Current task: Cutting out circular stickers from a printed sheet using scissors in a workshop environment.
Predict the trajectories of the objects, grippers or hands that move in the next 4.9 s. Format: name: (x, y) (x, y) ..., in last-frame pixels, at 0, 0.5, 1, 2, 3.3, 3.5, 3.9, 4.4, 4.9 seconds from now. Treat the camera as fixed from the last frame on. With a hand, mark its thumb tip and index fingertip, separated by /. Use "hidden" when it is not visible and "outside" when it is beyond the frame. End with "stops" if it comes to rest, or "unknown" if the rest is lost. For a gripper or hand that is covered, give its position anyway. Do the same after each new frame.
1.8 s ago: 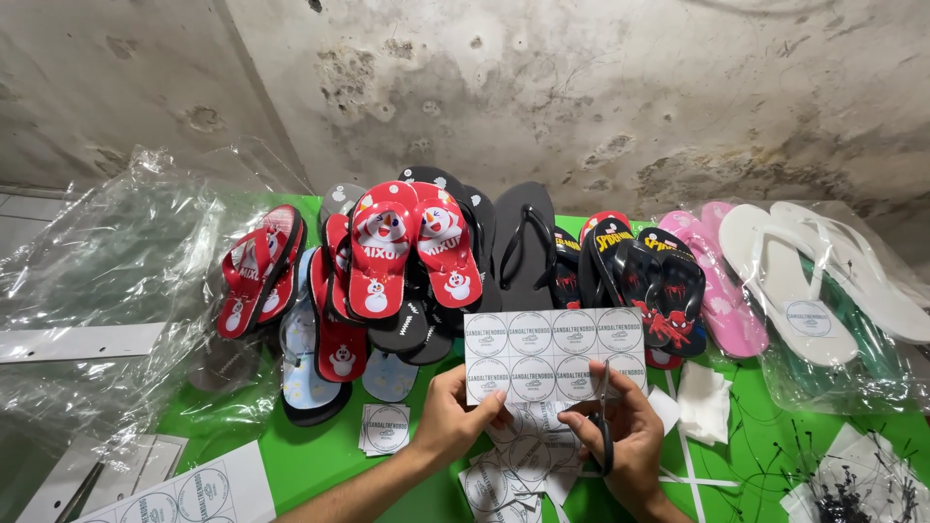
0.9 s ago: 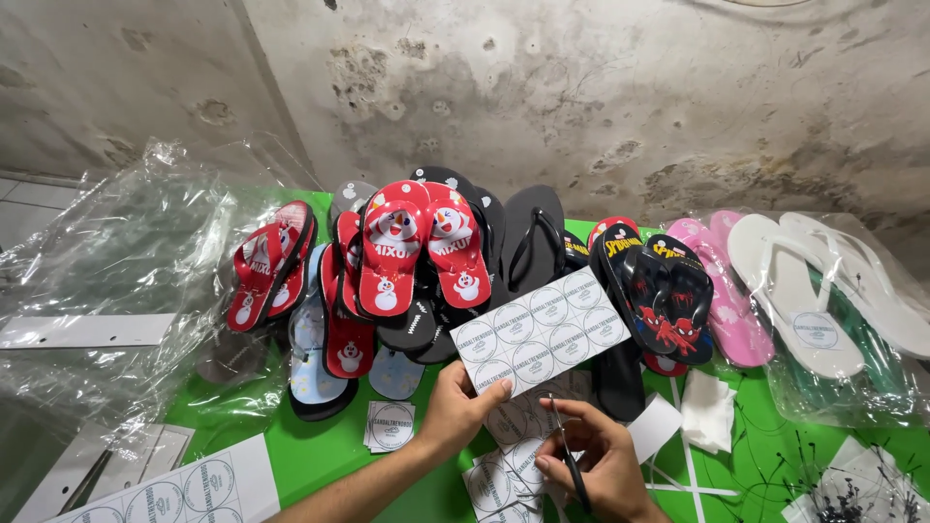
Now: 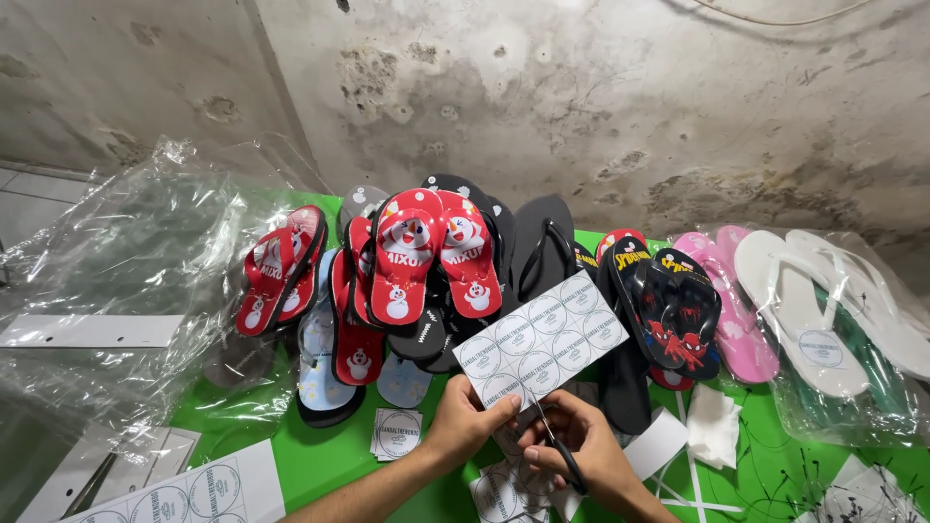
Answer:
printed sheet of circular stickers: (542, 344) (551, 352) (553, 354) (552, 352) (555, 359) stops
left hand: (519, 398)/(510, 406) (521, 403)/(519, 384) (523, 405)/(521, 394) (524, 405)/(522, 395) (529, 415)/(518, 420) (529, 415)/(517, 418) (528, 415)/(517, 420) (531, 419)/(531, 405) (532, 419)/(529, 407)
right hand: (522, 448)/(524, 413) (524, 458)/(522, 415) (524, 457)/(527, 421) (524, 455)/(527, 423) (524, 458)/(530, 429) stops

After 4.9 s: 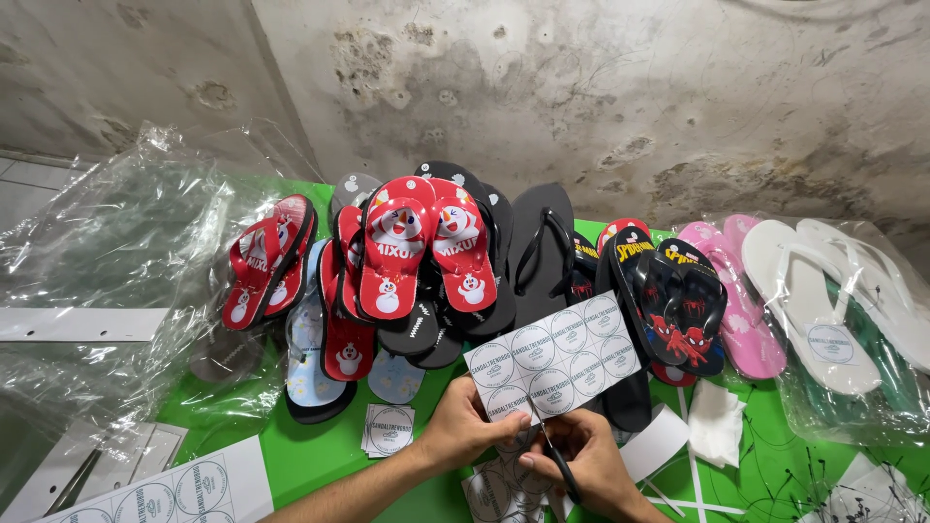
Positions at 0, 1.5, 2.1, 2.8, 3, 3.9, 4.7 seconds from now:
left hand: (528, 417)/(525, 405) (530, 422)/(526, 410) (529, 421)/(526, 408) (517, 398)/(514, 373) (517, 400)/(516, 378) (523, 409)/(517, 380) (523, 411)/(517, 380)
right hand: (519, 458)/(526, 431) (516, 457)/(528, 447) (515, 459)/(531, 451) stops

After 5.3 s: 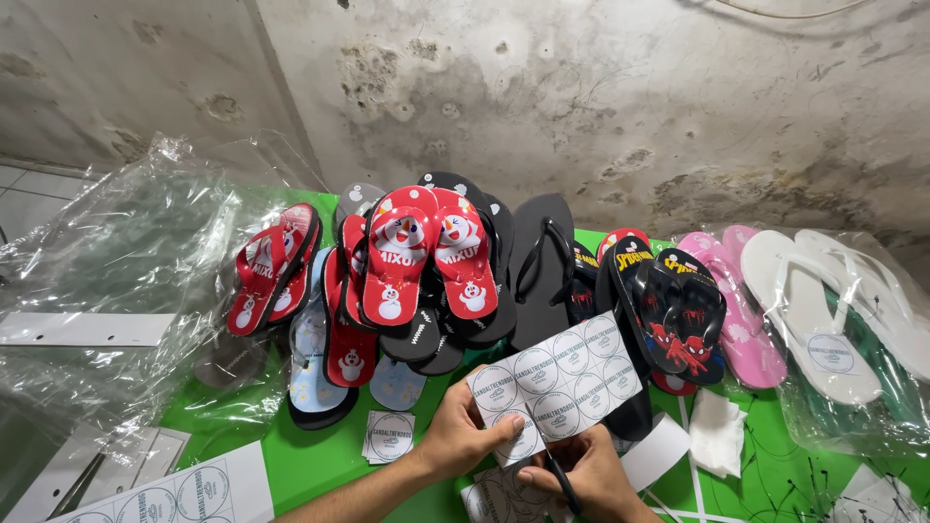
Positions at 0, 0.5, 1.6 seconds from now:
printed sheet of circular stickers: (554, 384) (555, 385) (479, 339)
left hand: (523, 420)/(518, 387) (515, 411)/(509, 396) (508, 393)/(503, 366)
right hand: (517, 472)/(535, 460) (518, 472)/(537, 465) (521, 459)/(532, 411)

